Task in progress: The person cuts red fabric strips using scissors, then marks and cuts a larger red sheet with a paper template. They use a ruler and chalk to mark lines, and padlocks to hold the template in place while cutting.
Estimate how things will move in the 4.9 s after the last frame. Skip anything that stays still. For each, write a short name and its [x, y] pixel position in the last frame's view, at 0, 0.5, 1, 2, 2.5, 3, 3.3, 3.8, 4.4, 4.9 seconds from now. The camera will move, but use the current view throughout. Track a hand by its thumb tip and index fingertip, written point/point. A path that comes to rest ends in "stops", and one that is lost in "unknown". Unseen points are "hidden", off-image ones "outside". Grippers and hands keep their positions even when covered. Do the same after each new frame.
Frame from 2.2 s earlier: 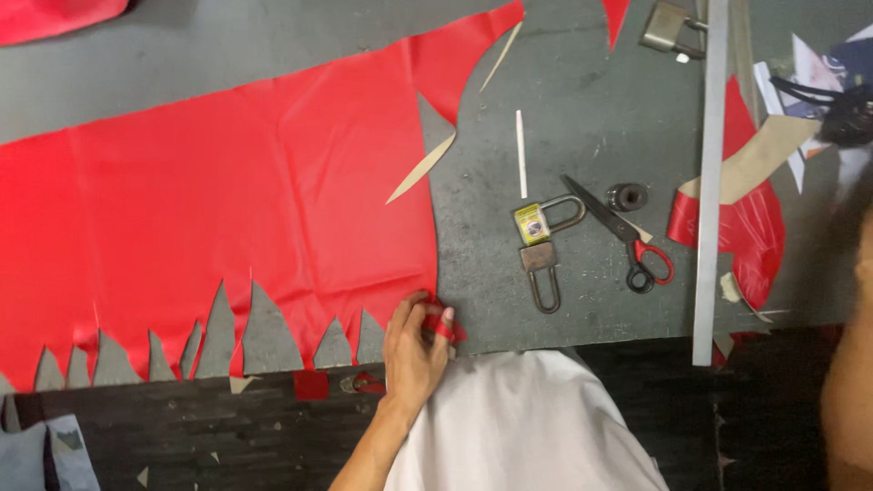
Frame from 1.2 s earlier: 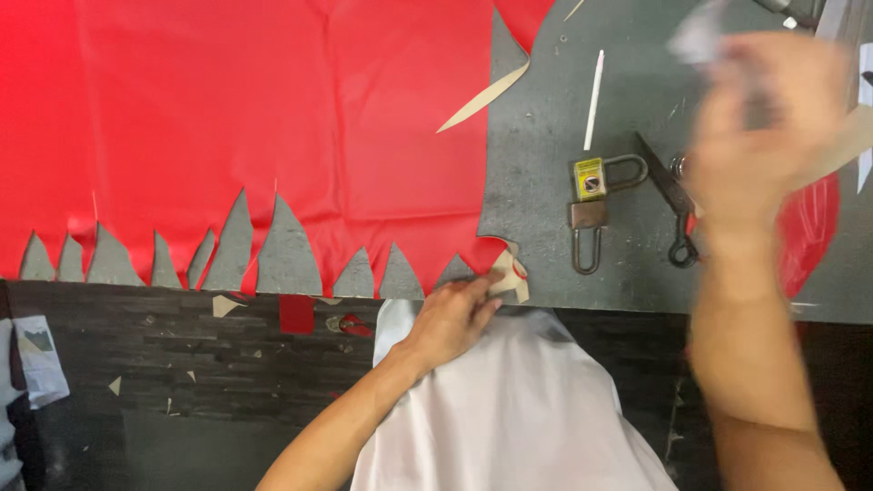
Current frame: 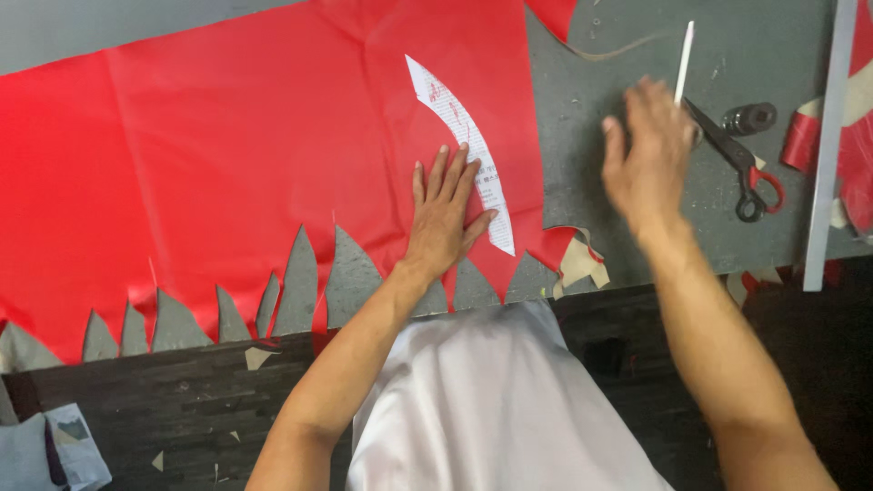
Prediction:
scissors with red and black handles: [739, 160] [739, 160] [729, 147] [545, 315] [523, 286] [623, 355] [616, 332] [544, 271] [470, 211] [429, 172]
red fabric scrap with beige back: [569, 258] [555, 263] [575, 237] [575, 237] [575, 237] [575, 237] hidden hidden hidden hidden
left hand: [496, 213]/[477, 160] [494, 216]/[472, 157] [491, 215]/[474, 154] [496, 207]/[484, 142] [491, 206]/[479, 142] [488, 205]/[470, 151] [471, 288]/[469, 281] [477, 309]/[459, 302] [410, 272]/[386, 269] [348, 237]/[320, 248]
right hand: [608, 127]/[628, 97] [586, 260]/[586, 243] [736, 197]/[747, 162] [534, 371]/[533, 343] [495, 326]/[502, 322] [589, 374]/[588, 379] [614, 384]/[614, 361] [566, 320]/[569, 296] [503, 248]/[501, 236] [452, 210]/[456, 199]

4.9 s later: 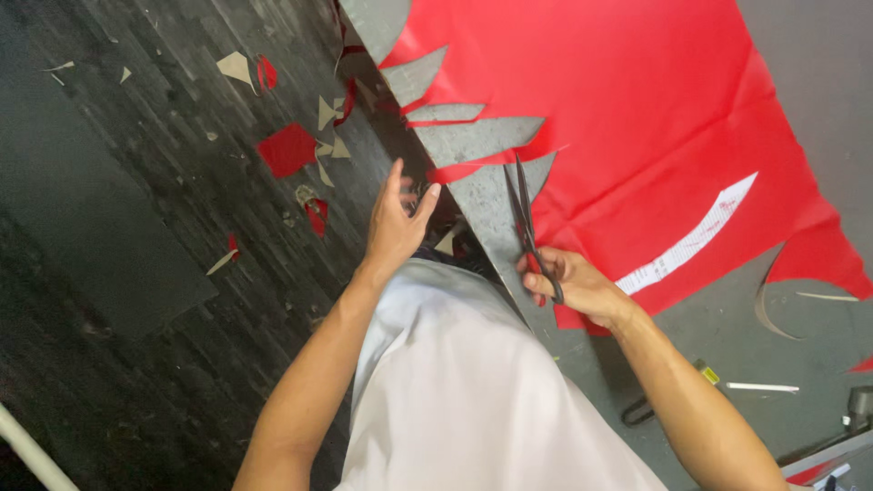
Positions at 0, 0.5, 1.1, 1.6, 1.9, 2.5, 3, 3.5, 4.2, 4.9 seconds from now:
scissors with red and black handles: [529, 241] [516, 193] [532, 192] [513, 161] [499, 166] [415, 108] [359, 15] [715, 185] [652, 439] [664, 448]
curved white paper template: [697, 240] [697, 240] [697, 240] [697, 240] [697, 240] [697, 240] [697, 240] [697, 240] [697, 240] [716, 331]
padlock with yellow label: [707, 374] [707, 374] [707, 374] [707, 374] [707, 374] [707, 374] [707, 374] [707, 374] [707, 374] [716, 430]
left hand: [438, 193]/[397, 159] [461, 197]/[416, 129] [470, 196]/[430, 140] [463, 166]/[412, 118] [450, 144]/[393, 103] [376, 100]/[331, 74] [387, 167]/[360, 150] [394, 251]/[381, 238] [631, 313]/[648, 286] [624, 340]/[633, 324]
right hand: [526, 286]/[525, 279] [520, 240]/[523, 233] [529, 228]/[534, 225] [514, 204]/[518, 204] [500, 205]/[514, 203] [416, 145]/[443, 150] [348, 28]/[375, 51] [656, 241]/[693, 224] [633, 473]/[639, 454] [636, 483]/[655, 460]

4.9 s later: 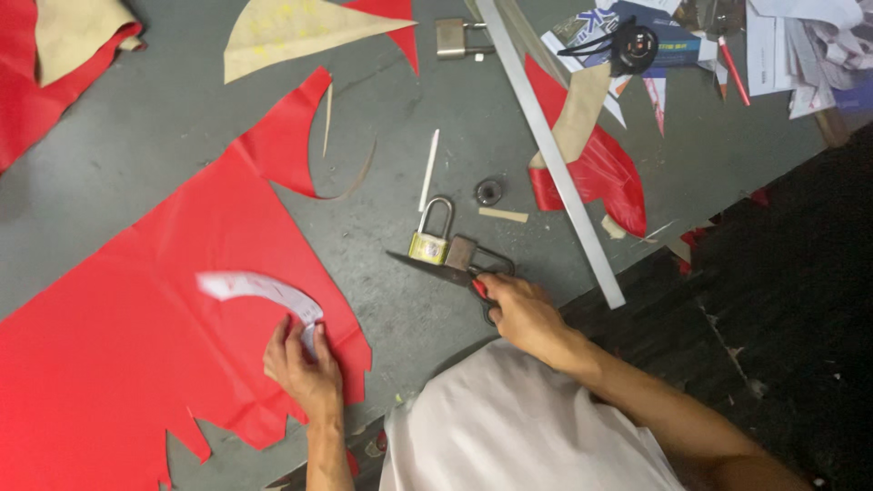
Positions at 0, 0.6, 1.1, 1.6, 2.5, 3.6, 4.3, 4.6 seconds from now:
scissors with red and black handles: [461, 278] hidden hidden hidden [451, 258] stops
curved white paper template: [273, 289] [370, 272] [373, 271] [402, 214] [523, 107] stops
long green and white paper template: hidden hidden hidden hidden outside [379, 183] [329, 234] [319, 226]
padlock with yellow label: [430, 241] [409, 243] stops
left hand: [321, 330]/[299, 326] [382, 291]/[362, 280] [363, 274]/[344, 262] [385, 195]/[370, 180] [460, 119]/[439, 89] [359, 224]/[358, 205] [273, 179]/[229, 149] [270, 156]/[250, 151]
right hand: [491, 318]/[479, 283] [398, 311]/[389, 273] [416, 308]/[412, 305] [452, 312]/[448, 328] outside [392, 199]/[374, 185] [354, 262]/[342, 263] [347, 285]/[341, 296]

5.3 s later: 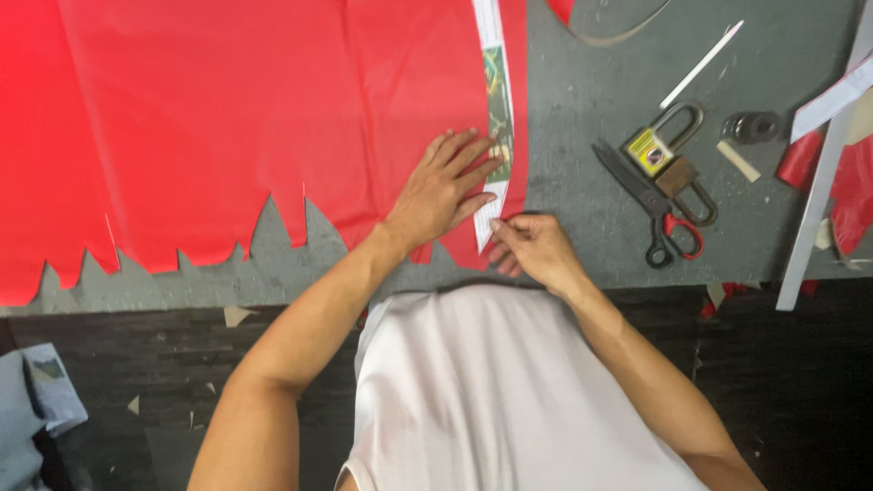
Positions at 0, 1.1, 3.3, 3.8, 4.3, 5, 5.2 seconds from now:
long green and white paper template: [498, 116] [503, 99] [509, 107] [512, 99] [505, 92] stops
left hand: [491, 200]/[500, 156] [499, 215]/[507, 149] [507, 47]/[472, 57] unknown
right hand: [496, 222]/[493, 240] [502, 190]/[526, 182] [488, 211]/[514, 150] [490, 207]/[516, 148] stops

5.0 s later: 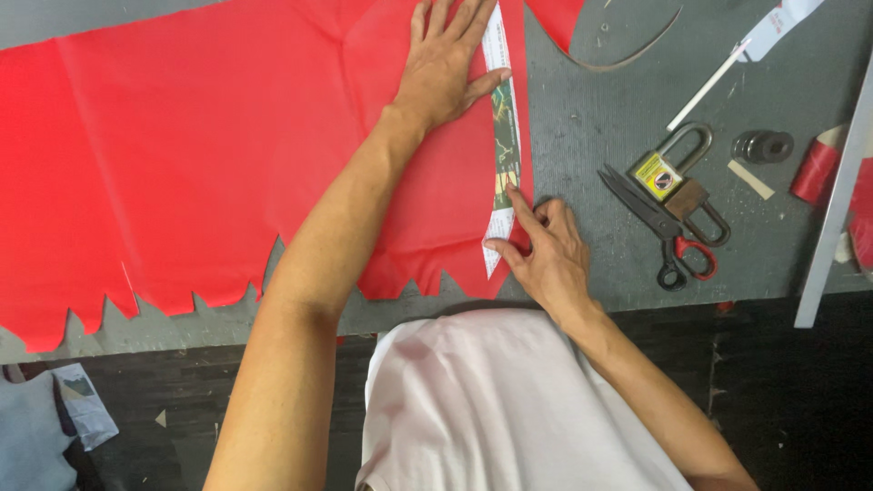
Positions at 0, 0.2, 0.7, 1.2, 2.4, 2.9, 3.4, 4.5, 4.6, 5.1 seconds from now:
long green and white paper template: [505, 130] [504, 134] [511, 144] [520, 170] [504, 158] stops
brown padlock: [693, 207] [693, 207] [693, 207] [693, 207] [693, 207] [708, 194] [715, 196] [507, 273] stops
left hand: [507, 78]/outside [507, 75]/outside [496, 222]/[503, 185] [500, 278]/[505, 216] [494, 267]/[514, 207] [499, 261]/[520, 202] [497, 272]/[518, 206] [492, 277]/[511, 204] [491, 278]/[512, 203] [470, 244]/[510, 208]
right hand: [487, 250]/[511, 191] [487, 252]/[511, 192] [493, 255]/[516, 193] [496, 259]/[521, 197] [593, 218]/[617, 182] [691, 209]/[724, 175] [688, 218]/[726, 181] [578, 256]/[583, 231] [573, 267]/[578, 250] [531, 286]/[546, 262]

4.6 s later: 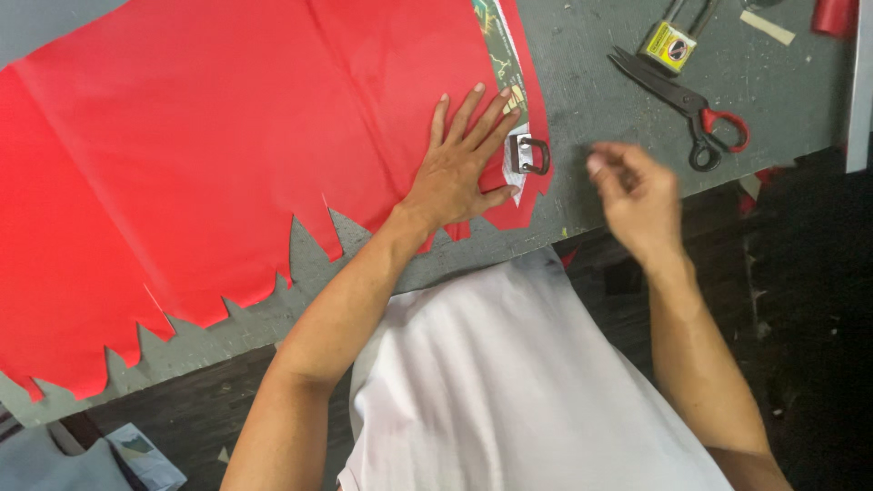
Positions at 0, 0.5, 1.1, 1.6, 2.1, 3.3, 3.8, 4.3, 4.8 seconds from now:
brown padlock: [527, 154] [527, 154] [527, 154] [527, 154] [527, 154] [526, 189] [557, 173] [552, 176] [531, 177]
left hand: [510, 199]/[515, 111] [482, 169]/[513, 121] [475, 30]/outside [486, 49]/outside [479, 66]/outside [514, 225]/[509, 143] [515, 224]/[512, 142] [516, 221]/[512, 138] [517, 220]/[514, 134]
right hand: [590, 160]/[591, 144] [551, 195]/[562, 164] [555, 185]/[564, 155] [558, 193]/[566, 162] [551, 196]/[558, 162] [516, 207]/[514, 161] [533, 193]/[544, 145] [529, 198]/[537, 148] [521, 201]/[523, 153]

